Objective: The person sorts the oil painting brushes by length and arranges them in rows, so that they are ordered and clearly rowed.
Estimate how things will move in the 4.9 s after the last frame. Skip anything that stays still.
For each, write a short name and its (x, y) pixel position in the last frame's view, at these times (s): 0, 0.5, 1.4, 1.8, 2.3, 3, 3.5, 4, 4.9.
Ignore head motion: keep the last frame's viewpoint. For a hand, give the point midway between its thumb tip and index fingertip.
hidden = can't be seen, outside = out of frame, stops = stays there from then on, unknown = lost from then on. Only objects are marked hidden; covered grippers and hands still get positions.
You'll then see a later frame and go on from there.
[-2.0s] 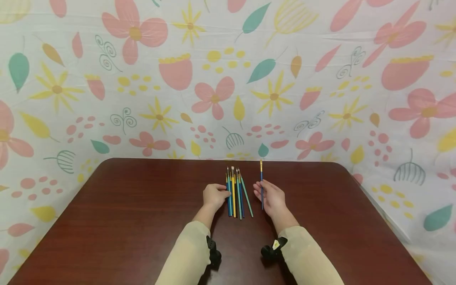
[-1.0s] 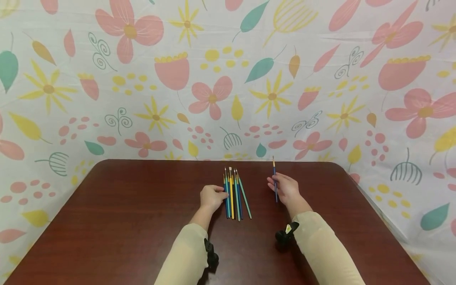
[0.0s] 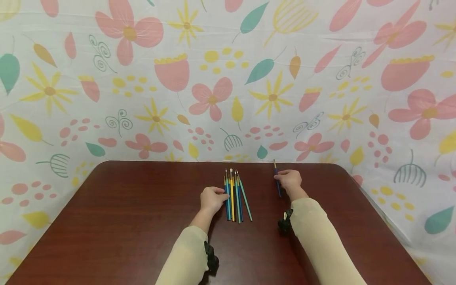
long green paintbrush: (245, 198) (245, 198) (245, 198) (245, 198) (245, 198) (245, 198) (245, 197) (247, 195) (255, 196)
right hand: (284, 174) (283, 176) (284, 175) (284, 172) (275, 173) (254, 180) (251, 185) (253, 184) (261, 185)

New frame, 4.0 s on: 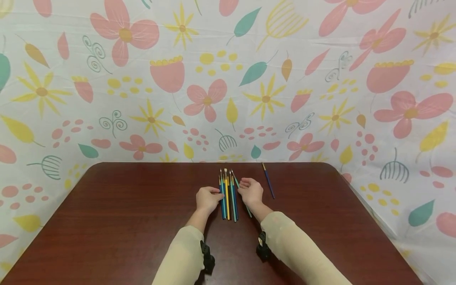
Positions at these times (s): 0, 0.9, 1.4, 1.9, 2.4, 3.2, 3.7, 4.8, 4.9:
long green paintbrush: (242, 194) (249, 194) (258, 197) (267, 204) (278, 215) (286, 228) (285, 229) (274, 231) (274, 232)
right hand: (247, 184) (256, 184) (265, 186) (274, 193) (286, 203) (293, 215) (292, 218) (277, 217) (277, 218)

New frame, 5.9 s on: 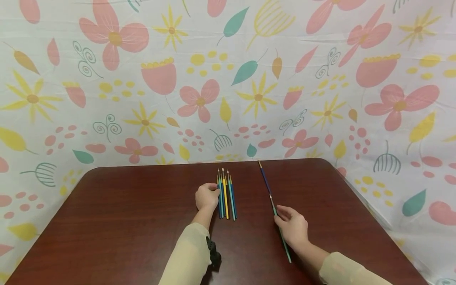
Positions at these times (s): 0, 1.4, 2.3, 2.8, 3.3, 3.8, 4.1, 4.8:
long green paintbrush: (280, 228) hidden (275, 214) stops
dark blue paintbrush: (234, 198) (234, 198) (233, 196) (235, 195) (242, 192) (240, 191) (243, 191) (246, 188)
right hand: (283, 211) (255, 181) (241, 181) (241, 182) (244, 183) (243, 181) (244, 180) (250, 176)

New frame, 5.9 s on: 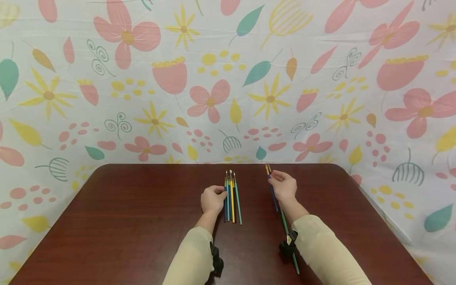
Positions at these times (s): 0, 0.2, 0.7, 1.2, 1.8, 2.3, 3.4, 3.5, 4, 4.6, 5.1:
dark blue paintbrush: (271, 188) (276, 185) (280, 182) (278, 181) stops
right hand: (279, 175) (283, 173) (287, 169) (286, 167) (286, 169) (285, 169) (285, 168) (284, 168) (278, 169) (266, 176) (253, 180)

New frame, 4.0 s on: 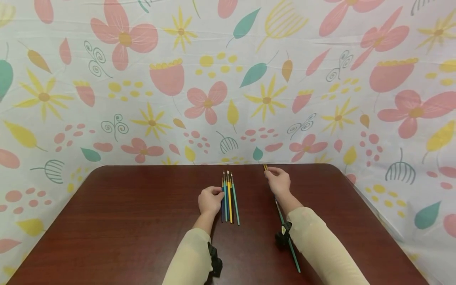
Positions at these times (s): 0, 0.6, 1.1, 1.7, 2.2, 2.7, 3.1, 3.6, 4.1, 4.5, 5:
long green paintbrush: (235, 199) (235, 199) (235, 199) (235, 199) (235, 200) (237, 199) (239, 198) (248, 195) (249, 195) (248, 193) (250, 191)
right hand: (274, 170) (263, 176) (250, 180) (240, 186) (240, 187) (241, 188) (243, 186) (249, 184) (252, 182) (252, 181) (256, 180)

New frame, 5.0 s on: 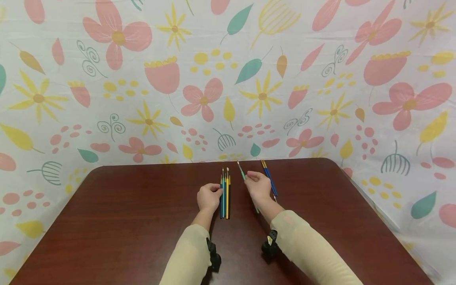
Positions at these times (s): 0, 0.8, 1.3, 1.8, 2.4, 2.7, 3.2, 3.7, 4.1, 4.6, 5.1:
long green paintbrush: (248, 187) (264, 190) (275, 197) (284, 208) (288, 223) (289, 226) (288, 228) (288, 228) (288, 228) (288, 228) hidden
right hand: (253, 176) (269, 179) (281, 186) (289, 195) (293, 208) (295, 211) (295, 213) (294, 209) (291, 200) (277, 187) (264, 181)

